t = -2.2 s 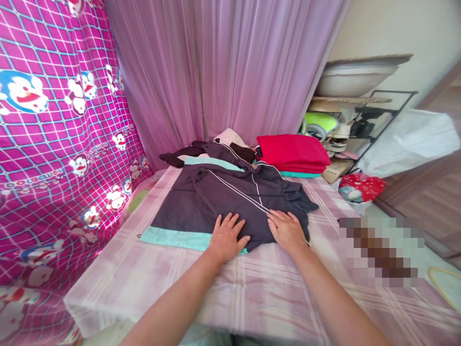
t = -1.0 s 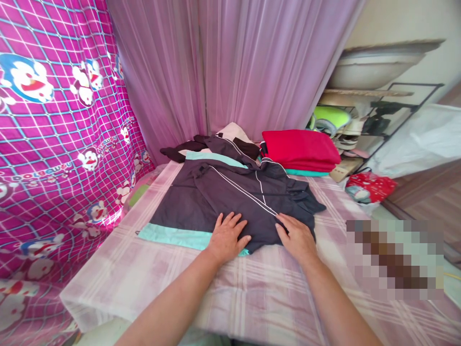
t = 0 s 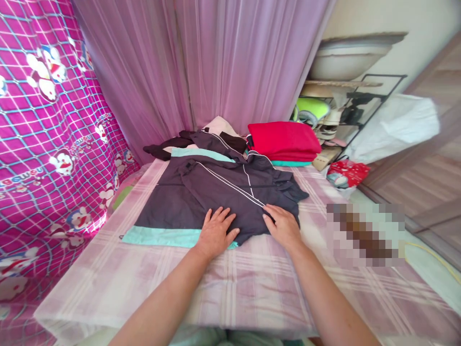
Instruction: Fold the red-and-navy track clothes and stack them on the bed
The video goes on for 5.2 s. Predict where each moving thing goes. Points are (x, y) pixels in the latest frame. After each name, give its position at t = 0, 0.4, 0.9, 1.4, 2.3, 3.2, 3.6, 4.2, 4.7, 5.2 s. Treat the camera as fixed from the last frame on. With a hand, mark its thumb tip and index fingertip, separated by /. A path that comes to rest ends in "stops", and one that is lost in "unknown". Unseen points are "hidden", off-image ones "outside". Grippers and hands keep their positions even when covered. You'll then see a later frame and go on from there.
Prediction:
left hand: (238, 229)/(236, 215) (238, 229)/(236, 215) (238, 230)/(236, 215) (239, 230)/(236, 215) (239, 229)/(236, 216) (233, 226)/(230, 228) (231, 224)/(229, 227) (228, 220)/(227, 214) (228, 221)/(227, 215) (232, 224)/(225, 220)
right hand: (265, 214)/(260, 208) (265, 214)/(260, 208) (265, 214)/(260, 208) (265, 214)/(260, 208) (266, 214)/(262, 208) (274, 221)/(271, 214) (274, 222)/(271, 215) stops

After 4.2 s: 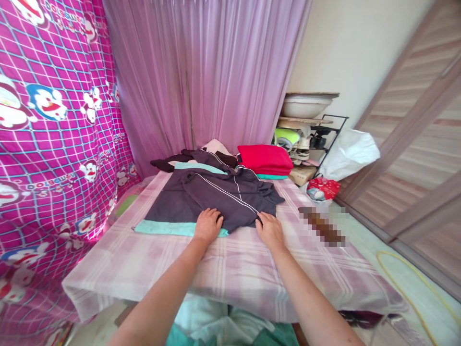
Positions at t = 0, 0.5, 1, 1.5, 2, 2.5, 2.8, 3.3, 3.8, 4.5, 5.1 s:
navy track jacket with turquoise panels: (205, 197) (205, 197) (211, 198) (211, 200) (210, 202) (209, 201) (208, 193) (211, 192) (212, 193) (211, 195) (214, 191)
left hand: (221, 217)/(221, 214) (221, 218)/(221, 214) (224, 220)/(219, 218) (202, 195)/(201, 197) (187, 187)/(183, 188) (217, 181)/(218, 179) (236, 201)/(239, 198) (209, 208)/(209, 199) (200, 216)/(200, 210) (198, 216)/(198, 215) (168, 217)/(169, 217)
right hand: (258, 219)/(256, 214) (258, 220)/(256, 214) (259, 221)/(257, 217) (258, 222)/(257, 217) (257, 222)/(257, 217) (247, 210)/(246, 205) (243, 194)/(242, 198) (266, 189)/(269, 196) (308, 182)/(303, 182) (237, 198)/(234, 195) (275, 184)/(275, 181)

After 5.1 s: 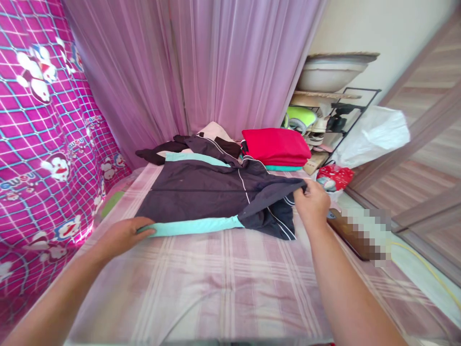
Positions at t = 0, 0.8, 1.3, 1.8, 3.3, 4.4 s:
left hand: (156, 230)/(159, 228) (164, 198)/(161, 192) (154, 202)/(147, 195) (148, 207)/(144, 198) (205, 219)/(203, 206) (182, 208)/(183, 205)
right hand: (295, 185)/(294, 180) (284, 196)/(291, 187) (282, 213)/(284, 205) (282, 220)/(284, 210) (263, 189)/(273, 182) (278, 193)/(276, 200)

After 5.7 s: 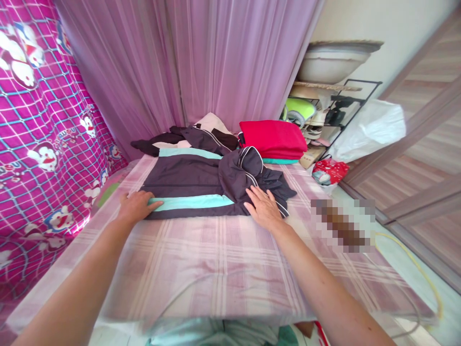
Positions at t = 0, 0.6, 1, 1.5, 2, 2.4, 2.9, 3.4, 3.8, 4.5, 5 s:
left hand: (162, 201)/(154, 201) (145, 197)/(139, 199) (145, 198)/(139, 194) (141, 197)/(137, 194) (198, 211)/(200, 200) (213, 218)/(216, 205) (215, 220)/(217, 207) (214, 222)/(217, 208) (207, 220)/(210, 207) (162, 209)/(163, 199) (159, 208)/(160, 198)
right hand: (245, 203)/(244, 192) (239, 207)/(241, 193) (240, 207)/(242, 195) (240, 207)/(242, 195) (240, 207)/(242, 195) (232, 194)/(225, 188) (231, 191)/(229, 186) (236, 210)/(236, 197) (254, 209)/(251, 199) (250, 217)/(243, 207) (248, 217)/(241, 209)

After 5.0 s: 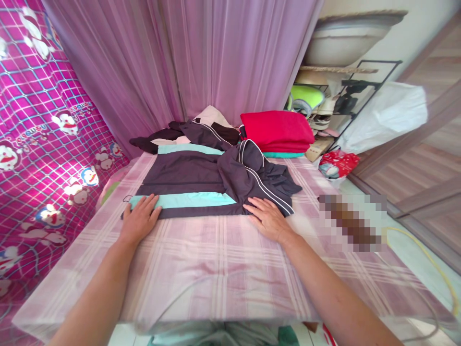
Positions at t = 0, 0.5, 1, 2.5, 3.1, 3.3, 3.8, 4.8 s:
right hand: (250, 215)/(242, 206) (257, 205)/(250, 201) (258, 206)/(251, 201) (260, 165)/(264, 158) (246, 168)/(249, 170) (249, 172)/(251, 170) (258, 173)/(260, 172) (255, 180)/(260, 175)

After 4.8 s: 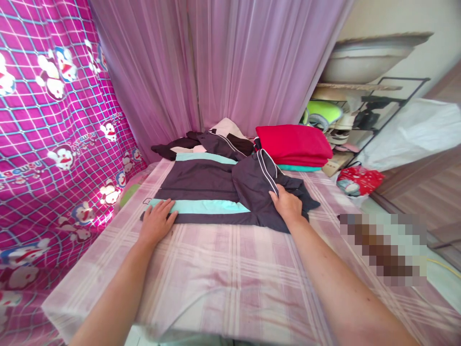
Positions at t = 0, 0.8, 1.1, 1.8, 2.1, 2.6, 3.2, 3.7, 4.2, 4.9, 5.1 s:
left hand: (174, 212)/(176, 202) (175, 212)/(175, 202) (175, 211)/(175, 202) (175, 212)/(175, 202) (175, 211)/(175, 202) (175, 212)/(175, 202) (174, 213)/(174, 203) (178, 204)/(179, 199) (252, 153)/(248, 149) (232, 149)/(229, 156) (227, 132)/(224, 142)
right hand: (270, 192)/(275, 187) (262, 201)/(263, 188) (262, 211)/(263, 201) stops

